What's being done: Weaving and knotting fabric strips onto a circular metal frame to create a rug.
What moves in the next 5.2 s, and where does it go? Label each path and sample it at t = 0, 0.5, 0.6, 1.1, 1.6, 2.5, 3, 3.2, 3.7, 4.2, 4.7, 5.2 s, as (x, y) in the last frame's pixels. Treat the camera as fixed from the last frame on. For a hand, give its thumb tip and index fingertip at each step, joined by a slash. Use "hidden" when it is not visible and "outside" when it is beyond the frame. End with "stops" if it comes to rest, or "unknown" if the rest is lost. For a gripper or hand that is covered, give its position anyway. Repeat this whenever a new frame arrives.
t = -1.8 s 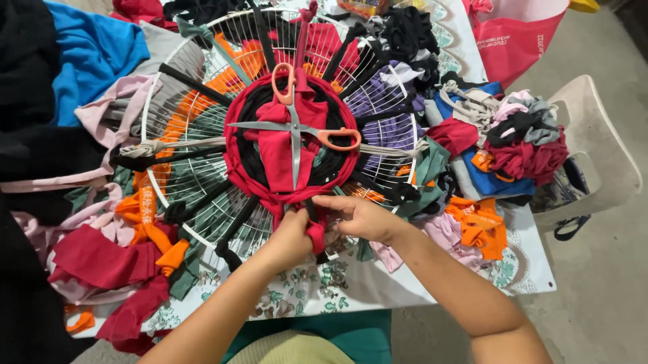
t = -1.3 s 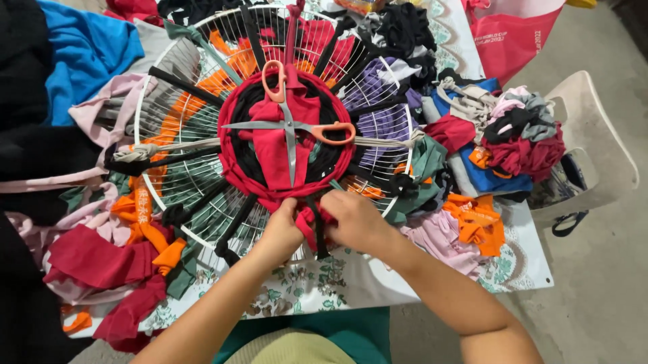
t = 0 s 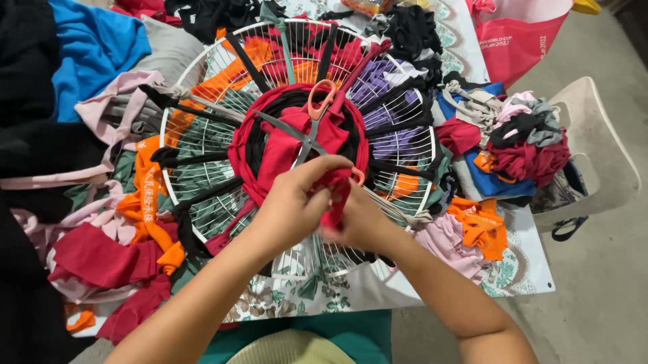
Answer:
red fabric strip: (337, 192) (360, 177) (343, 181) (352, 220) (323, 243) (309, 233) (364, 171) (382, 166) (334, 222) (324, 190) (320, 239) (300, 225)
orange-handled scissors: (309, 142) (309, 142) (309, 142) (309, 142) (305, 137) (302, 130) (302, 135) (302, 134) (302, 131) (302, 131) (295, 130) (296, 126)
left hand: (320, 194)/(351, 169) (348, 222)/(339, 162) (343, 228)/(347, 168) (347, 240)/(363, 212) (311, 238)/(317, 235) (309, 224)/(310, 207) (283, 215)/(283, 197) (308, 216)/(307, 199) (325, 244)/(337, 183) (332, 199)/(324, 178) (307, 223)/(314, 216) (312, 225)/(313, 201)
right hand: (322, 237)/(329, 184) (347, 187)/(361, 144) (335, 217)/(341, 167) (358, 231)/(342, 220) (341, 247)/(319, 209) (328, 231)/(319, 213) (381, 172)/(389, 155) (391, 170)/(410, 161) (332, 218)/(338, 207) (363, 219)/(346, 205) (320, 255)/(310, 205) (314, 236)/(301, 200)

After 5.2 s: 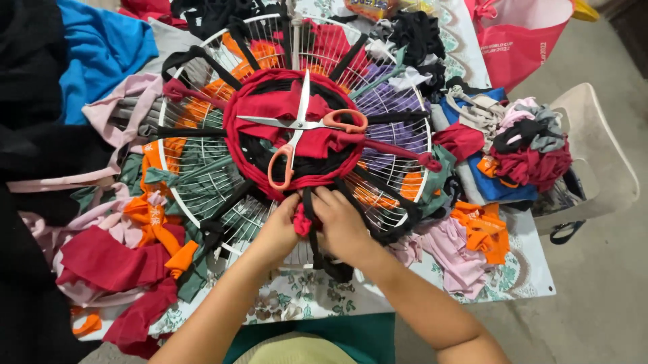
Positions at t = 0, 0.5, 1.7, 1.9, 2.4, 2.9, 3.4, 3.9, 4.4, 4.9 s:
round white wire frame with woven rug: (296, 138) (303, 144) (309, 152) (309, 152) (311, 151) (311, 150) (317, 158) (314, 157) (314, 157) (323, 139)
red fabric strip: (302, 222) (378, 191) (339, 229) (334, 229) (317, 240) (353, 209) (357, 215) (365, 234) (366, 250) (323, 242)
orange-handled scissors: (300, 124) (306, 133) (313, 138) (313, 138) (314, 135) (313, 137) (319, 142) (317, 142) (317, 142) (328, 122)
left hand: (313, 223)/(315, 199) (276, 213)/(284, 192) (346, 229)/(341, 210) (338, 233)/(334, 217) (319, 224)/(321, 209) (310, 241)/(321, 218) (299, 237)/(305, 188) (345, 244)/(359, 208) (346, 259)/(360, 232) (318, 221)/(327, 209)
right hand: (315, 234)/(303, 198) (381, 198)/(365, 175) (350, 238)/(336, 213) (345, 233)/(335, 204) (326, 237)/(315, 215) (360, 208)/(362, 197) (357, 210)/(361, 196) (362, 234)/(353, 191) (370, 232)/(348, 208) (335, 240)/(337, 200)

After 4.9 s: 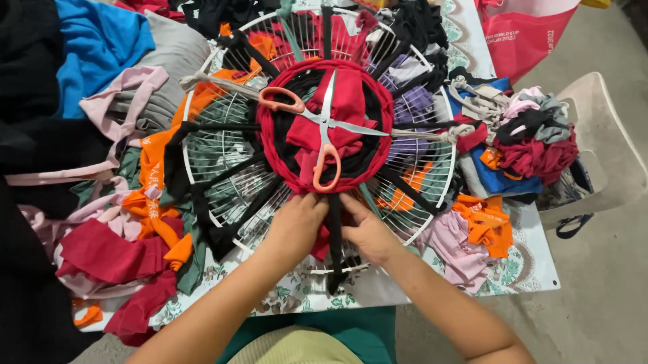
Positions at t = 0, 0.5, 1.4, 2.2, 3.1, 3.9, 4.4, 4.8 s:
round white wire frame with woven rug: (319, 136) (313, 141) (316, 150) (314, 152) (302, 153) (298, 150) (294, 143) (294, 143)
red fabric strip: (321, 241) (320, 230) (354, 201) (362, 207) (344, 227) (395, 210) (379, 176) (371, 184)
orange-handled scissors: (324, 119) (315, 124) (318, 131) (317, 132) (306, 133) (304, 129) stops
left hand: (316, 219)/(324, 207) (323, 232)/(319, 198) (335, 231)/(328, 173) (364, 195)/(361, 201) (349, 241)/(339, 214) (279, 229)/(277, 223) (353, 218)/(357, 162) (360, 211)/(339, 195)
right hand: (333, 238)/(334, 197) (342, 223)/(325, 195) (375, 207)/(375, 195) (372, 232)/(359, 211) (356, 228)/(338, 209) (409, 189)/(396, 181) (381, 196)/(381, 165) (378, 195)/(377, 166)

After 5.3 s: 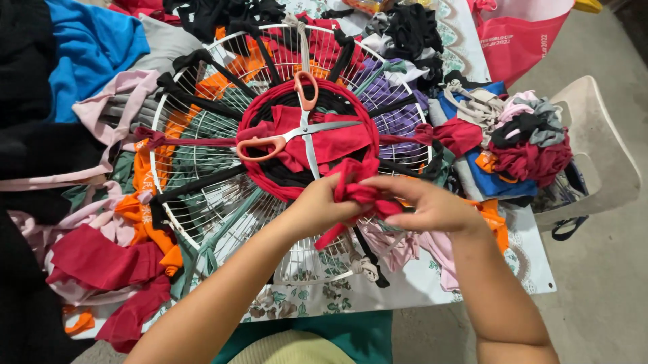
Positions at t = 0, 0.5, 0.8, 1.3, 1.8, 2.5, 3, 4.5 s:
round white wire frame with woven rug: (295, 149) (295, 149) (295, 149) (295, 149) (314, 144) (313, 142) (308, 144) (306, 144)
red fabric strip: (361, 194) (373, 177) (366, 186) (382, 211) (339, 234) (325, 215) (347, 225) (375, 236)
orange-handled scissors: (305, 129) (305, 129) (305, 129) (305, 129) (325, 126) (323, 125) (320, 127) (319, 129)
left hand: (364, 208)/(360, 193) (377, 216)/(367, 184) (370, 210)/(369, 180) (370, 232)/(376, 216) (323, 222)/(324, 223) (338, 229)/(336, 219) (325, 229)/(326, 217) (365, 250)/(371, 237)
right hand: (381, 219)/(364, 180) (390, 190)/(385, 172) (369, 217)/(370, 200) (375, 190)/(367, 179) (355, 223)/(348, 204) (341, 241)/(335, 204) (368, 226)/(366, 226) (381, 216)/(357, 197)

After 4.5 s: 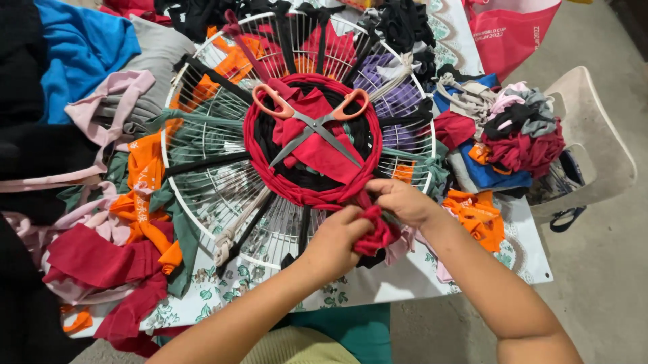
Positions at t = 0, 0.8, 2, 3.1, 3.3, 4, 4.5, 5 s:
red fabric strip: (373, 231) (332, 232) (344, 219) (353, 188) (406, 184) (396, 161) (315, 211) (330, 227)
orange-handled scissors: (315, 124) (310, 124) (306, 127) stops
left hand: (362, 244)/(369, 231) (325, 228)/(331, 214) (291, 226)/(289, 204) (332, 243)/(329, 228) (308, 237)/(306, 225) (316, 217)/(315, 209) (323, 226)/(317, 173) (325, 245)/(330, 214)
right hand: (378, 210)/(354, 192) (346, 241)/(325, 202) (361, 227)/(345, 211) (383, 187)/(392, 190) (429, 171)/(430, 167) (423, 143)/(414, 145) (320, 205)/(321, 200) (343, 215)/(335, 205)

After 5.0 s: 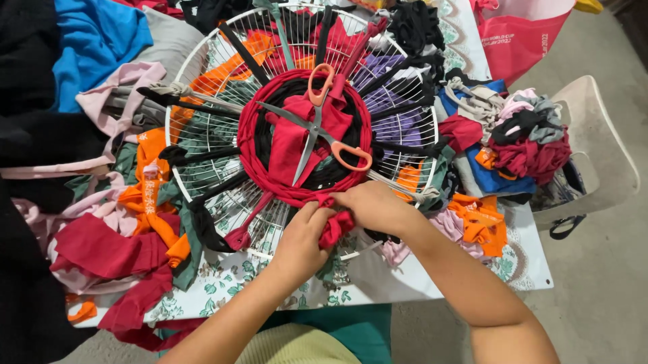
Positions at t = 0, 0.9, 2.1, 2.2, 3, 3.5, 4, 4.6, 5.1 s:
red fabric strip: (336, 225) (327, 223) (295, 211) (295, 213) (405, 154) (345, 189) (331, 195) (330, 219) (327, 229)
left hand: (330, 242)/(337, 212) (325, 237)/(330, 212) (310, 223)/(303, 196) (311, 223)/(304, 197) (280, 219)/(265, 208) (299, 212)/(298, 185) (330, 221)/(334, 175) (315, 236)/(318, 222) (314, 235)/(317, 220)
right hand: (349, 214)/(341, 203) (346, 206)/(343, 205) (303, 235)/(298, 200) (300, 228)/(308, 210) (404, 152)/(390, 160) (348, 210)/(331, 186) (321, 217)/(317, 155) (343, 211)/(329, 200) (343, 212)/(338, 206)

